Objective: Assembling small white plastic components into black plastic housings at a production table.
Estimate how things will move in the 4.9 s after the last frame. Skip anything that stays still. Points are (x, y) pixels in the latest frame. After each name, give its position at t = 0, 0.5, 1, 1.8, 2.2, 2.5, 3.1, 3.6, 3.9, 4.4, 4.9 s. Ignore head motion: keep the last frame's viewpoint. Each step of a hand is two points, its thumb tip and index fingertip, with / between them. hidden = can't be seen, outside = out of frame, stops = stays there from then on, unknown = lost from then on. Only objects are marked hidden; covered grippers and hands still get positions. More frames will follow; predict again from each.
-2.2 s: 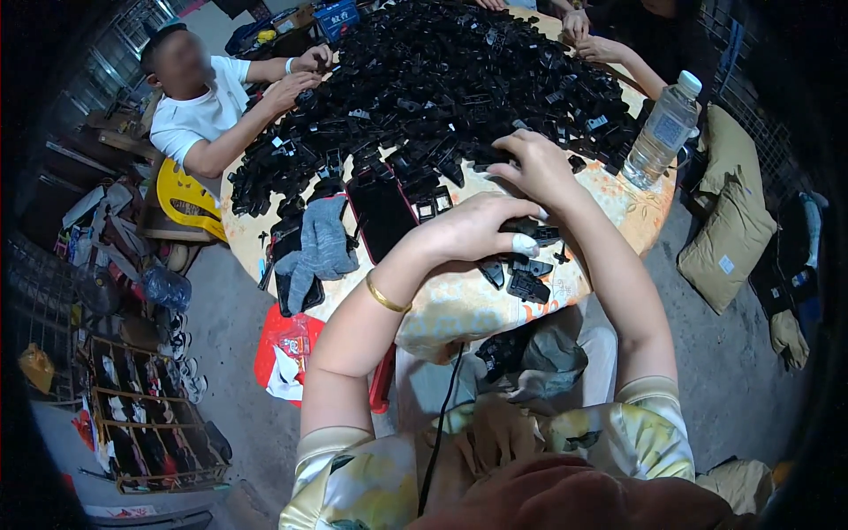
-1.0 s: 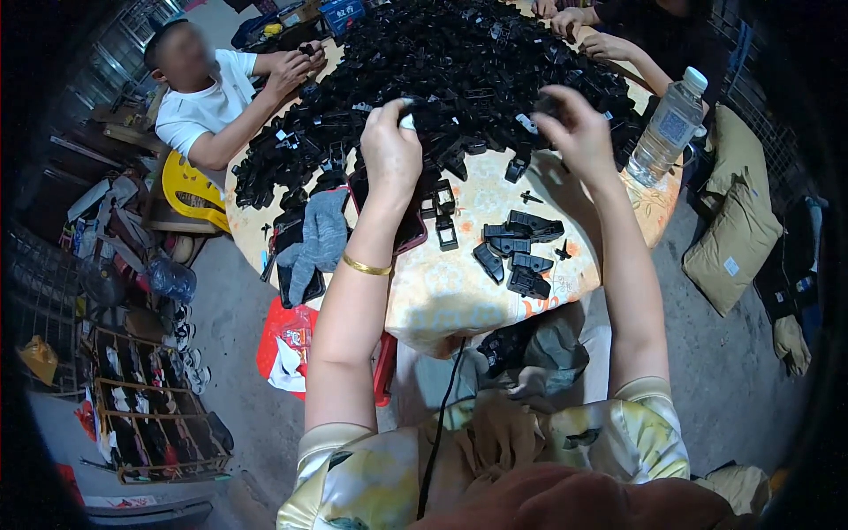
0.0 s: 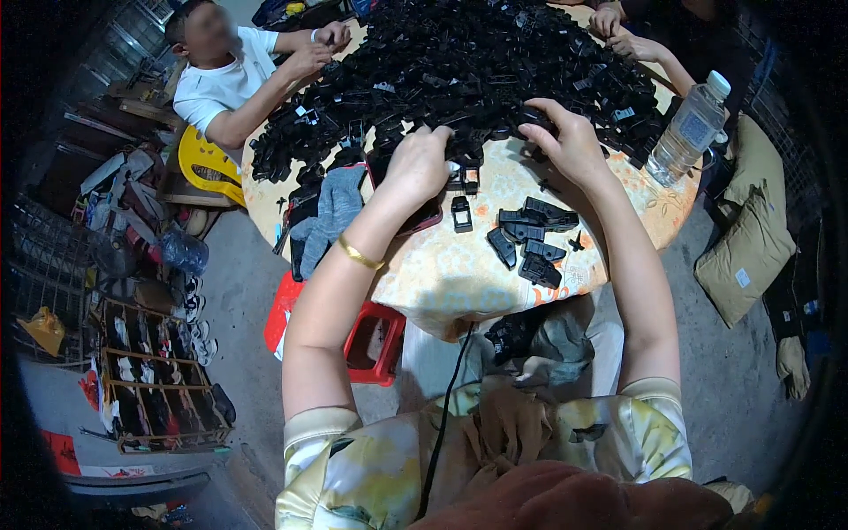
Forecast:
bunch of black plastic housings: (533, 237) (533, 237) (533, 237) (533, 237) (533, 237) (533, 237) (527, 252) (523, 306) (540, 272) hidden hidden
black plastic housing: hidden hidden (515, 99) (510, 104) (521, 119) (541, 179) hidden hidden hidden hidden hidden
left hand: (446, 165)/(448, 133) (504, 101)/(517, 89) (512, 113)/(503, 89) (512, 120)/(505, 97) (519, 119)/(512, 96) (463, 195)/(485, 151) (509, 257)/(527, 194) (509, 311)/(543, 232) (533, 306)/(557, 251) (508, 276)/(514, 248) (465, 136)/(455, 101)
right hand: (528, 125)/(532, 102) (558, 105)/(565, 80) (535, 118)/(535, 87) (521, 130)/(520, 106) (528, 128)/(527, 105) (550, 200)/(546, 178) (525, 274)/(530, 246) (527, 324)/(534, 298) (537, 355)/(539, 334) (593, 254)/(596, 239) (484, 172)/(484, 155)

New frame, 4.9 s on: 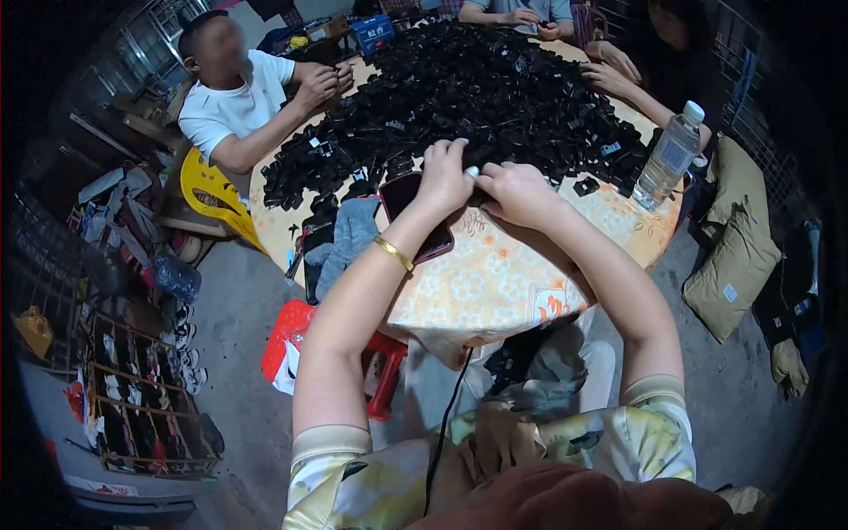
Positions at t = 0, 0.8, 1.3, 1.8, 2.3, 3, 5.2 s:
black plastic housing: hidden (539, 116) (510, 147) (504, 137) (506, 136) (523, 209) (545, 270)
left hand: (471, 172)/(463, 140) (520, 122)/(524, 115) (505, 158)/(507, 142) (501, 156)/(500, 139) (513, 158)/(509, 139) (527, 226)/(531, 211) (501, 155)/(504, 135)
right hand: (489, 205)/(489, 190) (552, 123)/(557, 106) (520, 157)/(512, 134) (519, 155)/(518, 131) (521, 158)/(522, 127) (537, 145)/(535, 135) (511, 163)/(509, 134)

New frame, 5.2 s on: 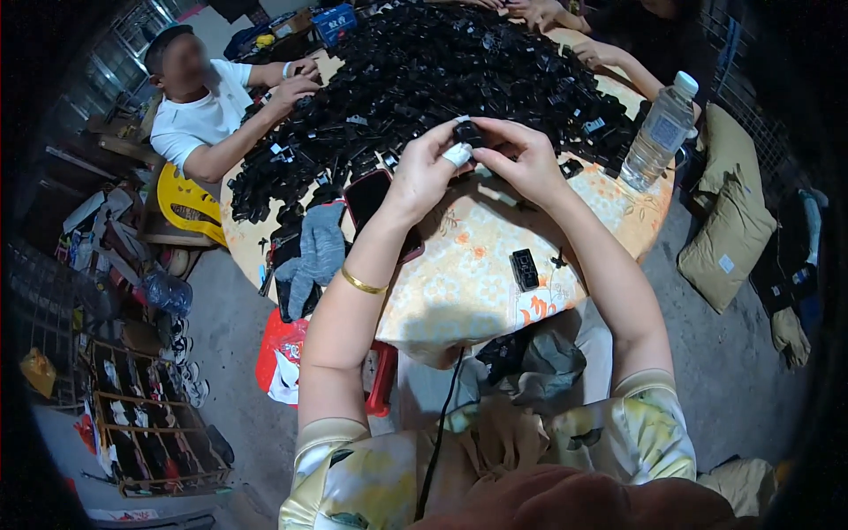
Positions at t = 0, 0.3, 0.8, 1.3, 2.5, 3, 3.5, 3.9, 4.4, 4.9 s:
black plastic housing: (468, 134) (465, 138) (459, 132) (505, 221) (525, 221) stops
black plastic housing: hidden hidden hidden hidden (463, 143) (467, 149) (449, 128) hidden hidden hidden
left hand: (468, 148)/(471, 125) (468, 150)/(463, 132) (473, 141)/(467, 121) (508, 208)/(508, 190) (469, 155)/(458, 135) (464, 146)/(477, 144) (446, 137)/(458, 121) (484, 167)/(499, 145) (460, 144)/(464, 135) (472, 143)/(473, 123)
right hand: (480, 156)/(475, 122) (482, 157)/(474, 123) (482, 149)/(471, 122) (510, 137)/(513, 130) (514, 147)/(518, 128) (500, 136)/(498, 119) (500, 126)/(500, 120) (523, 120)/(526, 100) (491, 148)/(486, 120) (485, 142)/(480, 115)

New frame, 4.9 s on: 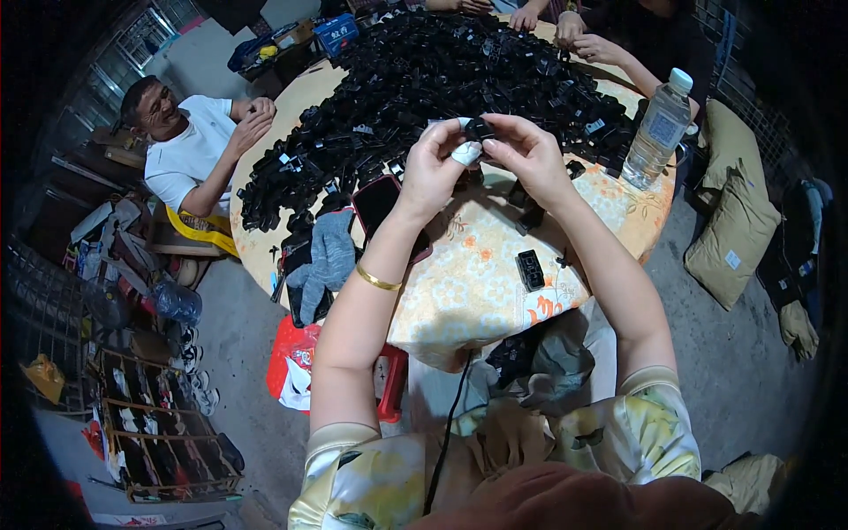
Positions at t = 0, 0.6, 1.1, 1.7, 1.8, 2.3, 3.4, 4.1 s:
black plastic housing: (530, 270) (530, 270) (530, 270) (530, 270) (533, 277) (517, 296) (599, 320) hidden
black plastic housing: (529, 221) (529, 221) (529, 221) (529, 221) (505, 261) (504, 288) (591, 291) hidden
black plastic housing: (477, 130) (476, 135) (470, 134) (537, 226) (528, 240) (513, 292) (596, 306) hidden
black plastic housing: hidden hidden hidden hidden hidden (415, 141) (509, 222) (502, 172)
left hand: (476, 146)/(475, 127) (476, 151)/(469, 129) (477, 143)/(470, 122) (490, 198)/(488, 188) (460, 168)/(453, 148) (421, 148)/(415, 129) (505, 227)/(520, 207) (492, 168)/(498, 147)
right hand: (488, 145)/(482, 118) (490, 152)/(482, 120) (491, 150)/(484, 116) (542, 242)/(552, 223) (523, 258)/(533, 235) (501, 309)/(511, 287) (602, 287)/(582, 307) (581, 177)/(583, 168)

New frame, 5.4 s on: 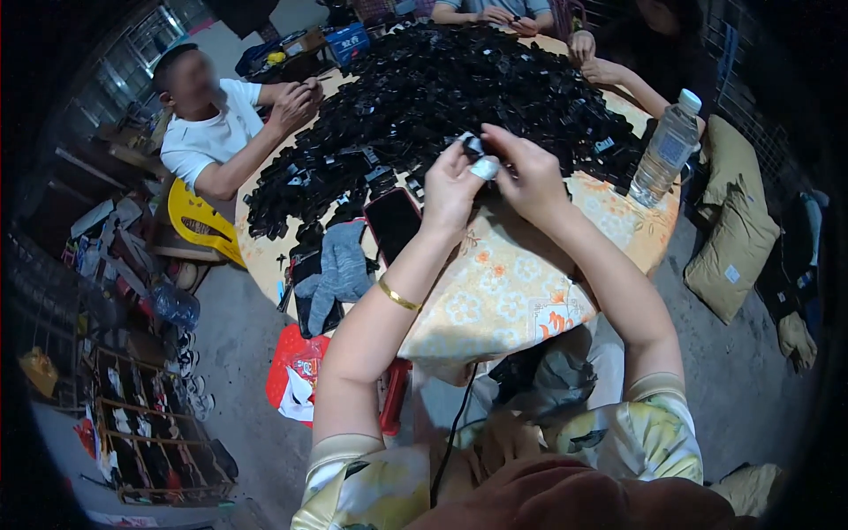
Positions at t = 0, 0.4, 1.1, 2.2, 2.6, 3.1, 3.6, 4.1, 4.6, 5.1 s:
black plastic housing: (474, 147) (498, 175) (531, 257) stops
black plastic housing: hidden hidden (547, 151) (509, 160) (489, 152) (481, 154) (509, 227) (515, 237) stops
left hand: (483, 161)/(477, 139) (507, 192)/(503, 173) (523, 166)/(532, 152) (506, 179)/(509, 160) (497, 171)/(492, 150) (491, 161)/(486, 145) (509, 232)/(509, 215) (451, 163)/(455, 144) (454, 145)/(449, 142) (474, 136)/(463, 130)
right hand: (493, 165)/(482, 129) (530, 136)/(533, 123) (549, 161)/(551, 144) (515, 179)/(500, 135) (503, 158)/(499, 132) (500, 171)/(495, 138) (552, 222)/(547, 175) (512, 160)/(506, 134) (513, 150)/(505, 127) (502, 150)/(494, 139)

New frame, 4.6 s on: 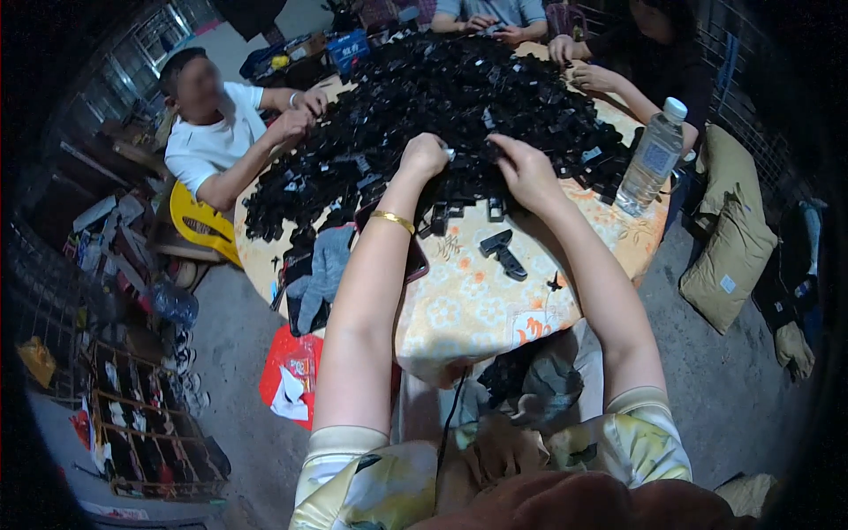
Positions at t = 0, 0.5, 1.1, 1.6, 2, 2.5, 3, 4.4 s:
black plastic housing: hidden hidden (468, 160) (453, 169) (467, 261) stops
left hand: (444, 154)/(441, 151) (461, 146)/(451, 140) (474, 173)/(458, 148) (462, 184)/(459, 159) (469, 195)/(468, 187) (466, 172)/(466, 146) (477, 173)/(476, 157) (496, 166)/(496, 149)
right hand: (499, 160)/(492, 137) (488, 160)/(480, 149) (488, 169)/(475, 149) (499, 143)/(496, 141) (486, 212)/(500, 195) (504, 160)/(502, 137) (475, 162)/(480, 145) (528, 125)/(537, 116)

